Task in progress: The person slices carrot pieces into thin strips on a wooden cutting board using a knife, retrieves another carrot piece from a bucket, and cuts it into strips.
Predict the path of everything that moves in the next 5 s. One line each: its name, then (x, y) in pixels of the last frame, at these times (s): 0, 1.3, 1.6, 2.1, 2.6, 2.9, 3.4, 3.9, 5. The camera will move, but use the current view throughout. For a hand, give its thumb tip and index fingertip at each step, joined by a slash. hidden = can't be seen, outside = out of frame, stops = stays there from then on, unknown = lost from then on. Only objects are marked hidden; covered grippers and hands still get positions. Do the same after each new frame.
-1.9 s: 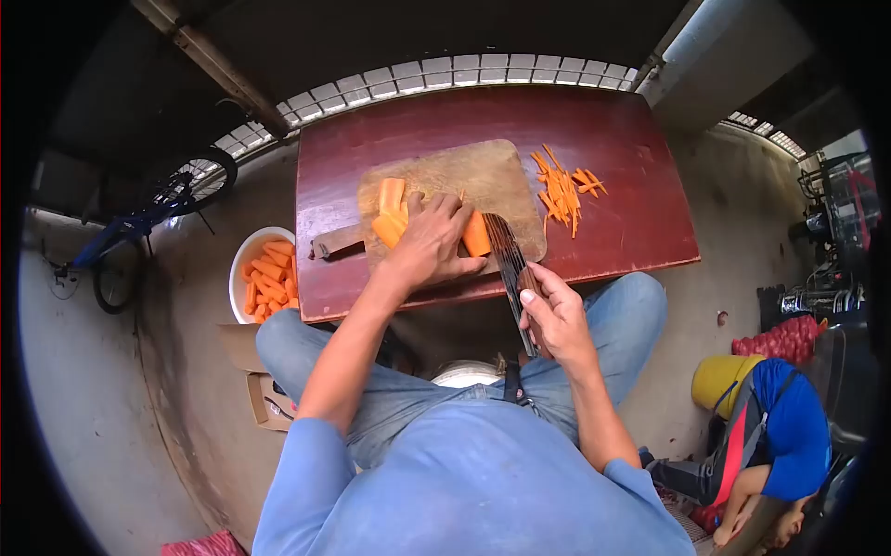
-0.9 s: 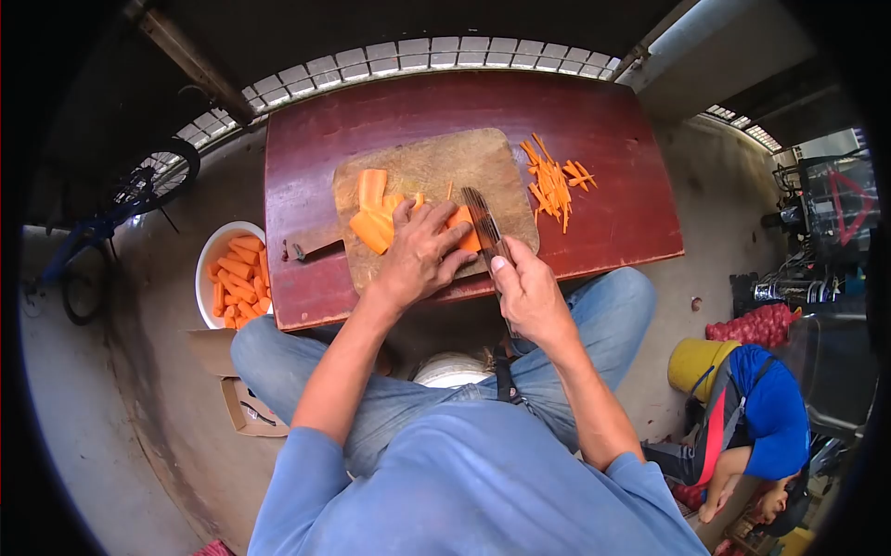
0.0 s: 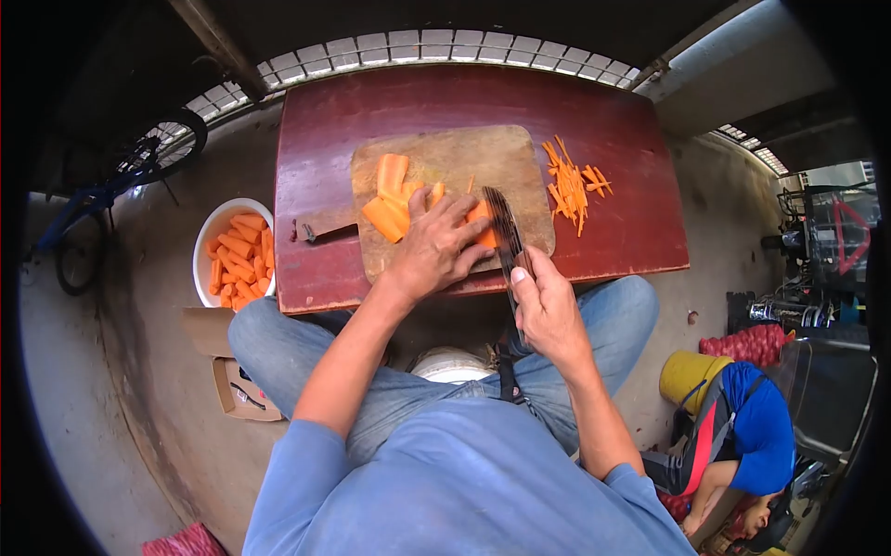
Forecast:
dark cleaver knife: (507, 240) (501, 227) (504, 245) (502, 233) (493, 237) (499, 241) (501, 233) (495, 229) (521, 228)
right hand: (515, 268)/(511, 248) (510, 251)/(504, 240) (515, 273)/(509, 258) (510, 260)/(505, 245) (498, 263)/(499, 245) (509, 269)/(505, 257) (511, 259)/(507, 248) (507, 253)/(502, 247) (528, 253)/(517, 247)

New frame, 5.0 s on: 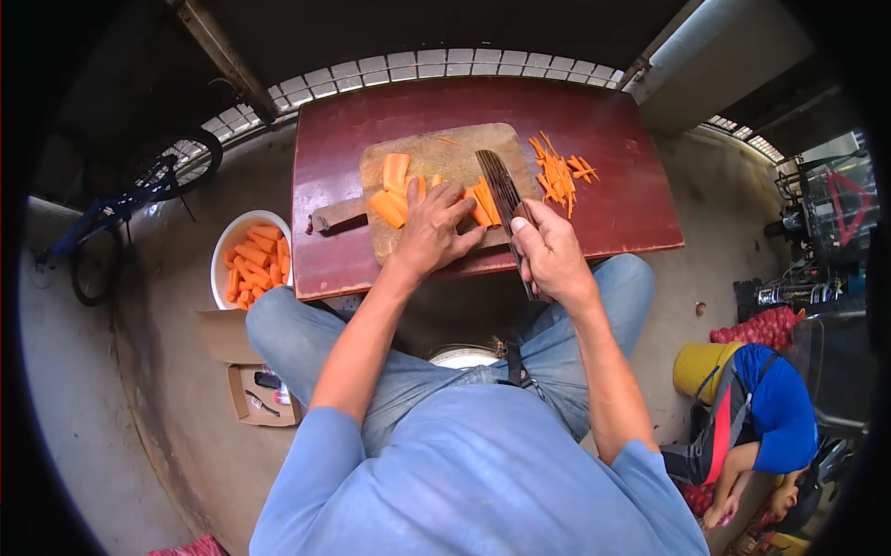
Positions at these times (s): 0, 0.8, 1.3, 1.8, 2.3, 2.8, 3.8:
dark cleaver knife: (507, 199) (502, 205) (492, 209) stops
right hand: (514, 219)/(506, 218) (513, 220)/(512, 235) (503, 227)/(499, 233) stops

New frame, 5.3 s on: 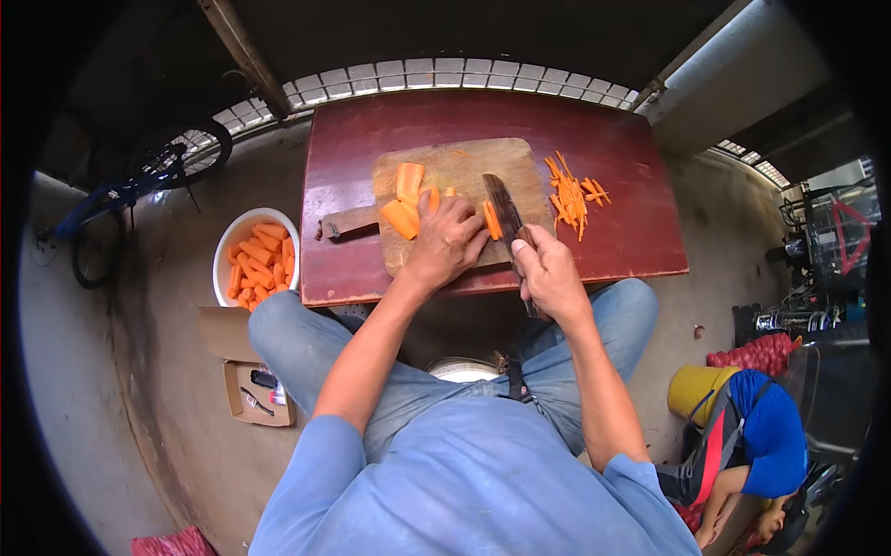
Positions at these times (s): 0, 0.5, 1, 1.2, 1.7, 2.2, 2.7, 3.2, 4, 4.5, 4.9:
dark cleaver knife: (507, 218) (502, 230) (506, 229) (497, 241) (576, 204) (602, 203) (594, 274) (598, 233) (554, 231) (524, 228) (543, 234)
stack of carrot slices: (491, 220) (505, 213) (488, 220) (511, 215) (551, 201) (572, 205) (573, 207) (594, 185) hidden hidden hidden
left hand: (484, 235)/(484, 223) (488, 235)/(485, 226) (479, 229)/(479, 219) (470, 224)/(471, 216) (473, 224)/(474, 211) (478, 228)/(475, 213) (477, 232)/(478, 208) (476, 234)/(477, 212) (487, 236)/(483, 205) (497, 230)/(496, 201) (480, 251)/(483, 226)
right hand: (515, 243)/(507, 239) (509, 245)/(508, 257) (514, 246)/(510, 258) (508, 252)/(506, 264) (580, 222)/(571, 227) (603, 211)/(600, 224) (602, 283)/(601, 298) (603, 241)/(602, 257) (563, 247)/(560, 260) (529, 245)/(524, 253) (549, 260)/(543, 246)

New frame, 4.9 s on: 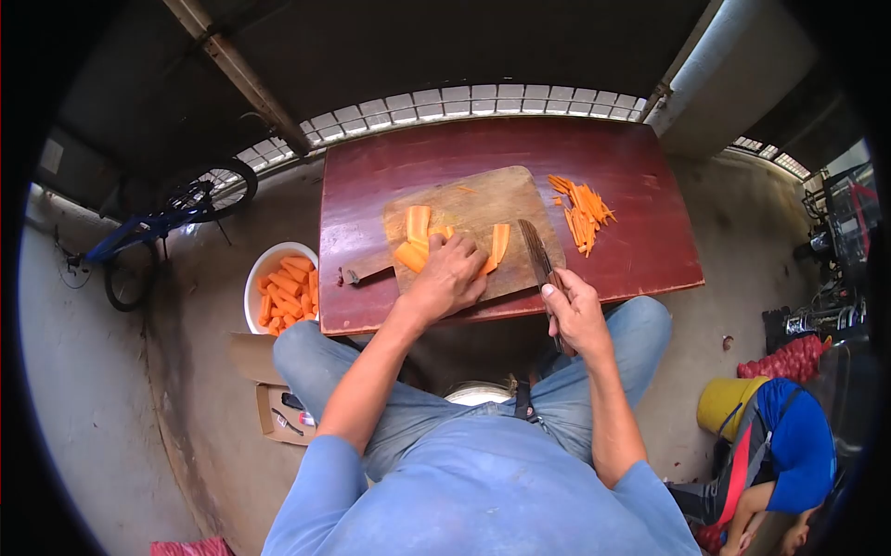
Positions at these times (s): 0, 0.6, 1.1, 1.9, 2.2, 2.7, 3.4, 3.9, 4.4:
dark cleaver knife: (540, 261) (539, 256) (543, 271) (545, 276) (546, 274) (540, 268) (537, 272) (523, 263) (517, 245)
flat carrot slice: (500, 240) (513, 242) (513, 244) (516, 248) (520, 253) (512, 246) (507, 248) stops
left hand: (481, 281)/(483, 257) (494, 233)/(490, 215) (504, 245)/(500, 226) (509, 245)/(513, 239) (506, 250)/(527, 241) (515, 265)/(510, 225) (510, 268)/(503, 241) stops
right hand: (545, 287)/(543, 272) (543, 284)/(540, 286) (547, 283)/(544, 297) (555, 287)/(552, 300) (557, 286)/(553, 301) (547, 283)/(550, 300) (545, 284)/(547, 301) (535, 286)/(536, 292) (527, 265)/(528, 275)

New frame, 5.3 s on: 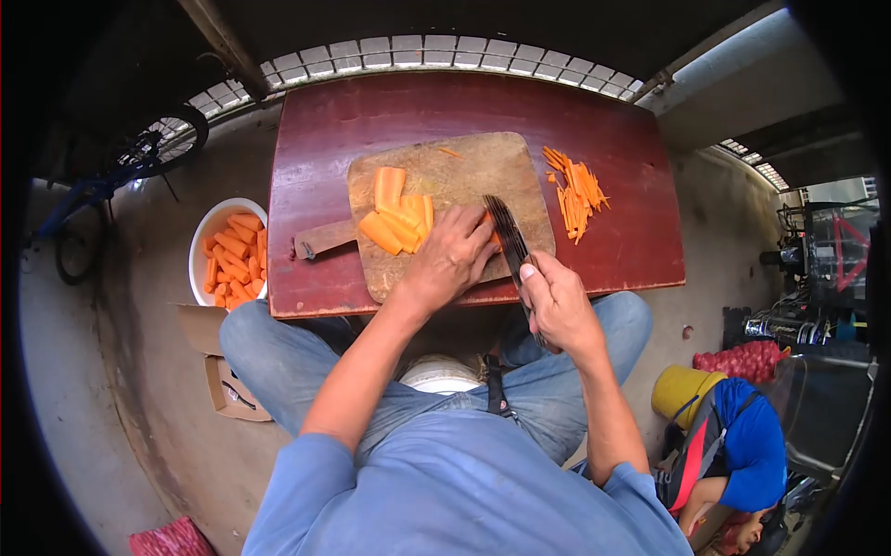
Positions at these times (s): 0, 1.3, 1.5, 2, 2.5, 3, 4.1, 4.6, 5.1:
dark cleaver knife: (511, 243) (503, 225) (506, 240) (504, 238) (489, 223) (494, 240) (487, 216) (494, 244) (497, 213)
flat carrot slice: (493, 234) (494, 236) (494, 236) (493, 236) (486, 232) (484, 229) (483, 232) (484, 227) (480, 219)
left hand: (492, 247)/(492, 224) (486, 240)/(488, 225) (481, 239)/(487, 226) (483, 239)/(485, 228) (472, 238)/(478, 229) (472, 235)/(476, 230) (473, 236)/(478, 230) (471, 236)/(477, 230) (474, 245)/(478, 237)
right hand: (526, 264)/(523, 280) (514, 244)/(507, 256) (520, 261)/(514, 274) (519, 252)/(514, 270) (502, 236)/(502, 253) (508, 255)/(505, 273) (506, 231)/(496, 248) (505, 278)/(504, 263) (506, 244)/(497, 226)

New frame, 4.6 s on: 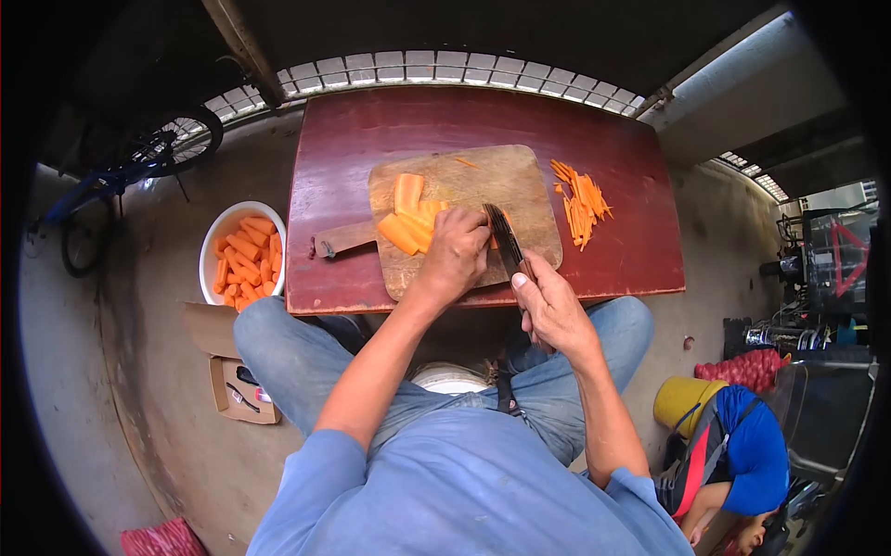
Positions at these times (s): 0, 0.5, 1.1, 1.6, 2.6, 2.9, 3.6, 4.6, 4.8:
dark cleaver knife: (507, 246) (510, 217) (561, 214) (512, 206) (460, 235) (450, 220) (457, 227) (486, 245) (487, 242)
wooden cutting board: (464, 220) (464, 220) (454, 226) (411, 221) (417, 216) stops
flat carrot slice: (496, 234) (492, 226) (458, 214) (458, 214) (458, 214) (458, 214) hidden (463, 222) (465, 224)
left hand: (484, 240)/(490, 234) (488, 247)/(492, 240) (380, 249)/(348, 216) (356, 254)/(337, 226) (440, 243)/(441, 227) (440, 245)/(442, 229) (440, 243)/(440, 229) (462, 243)/(459, 222) (461, 240)/(458, 223)
right hand: (517, 277)/(516, 264) (519, 245)/(510, 229) (580, 217)/(564, 223) (527, 202)/(513, 207) (475, 266)/(478, 243) (465, 249)/(471, 237) (471, 246)/(479, 241) (499, 266)/(502, 260) (500, 265)/(503, 260)

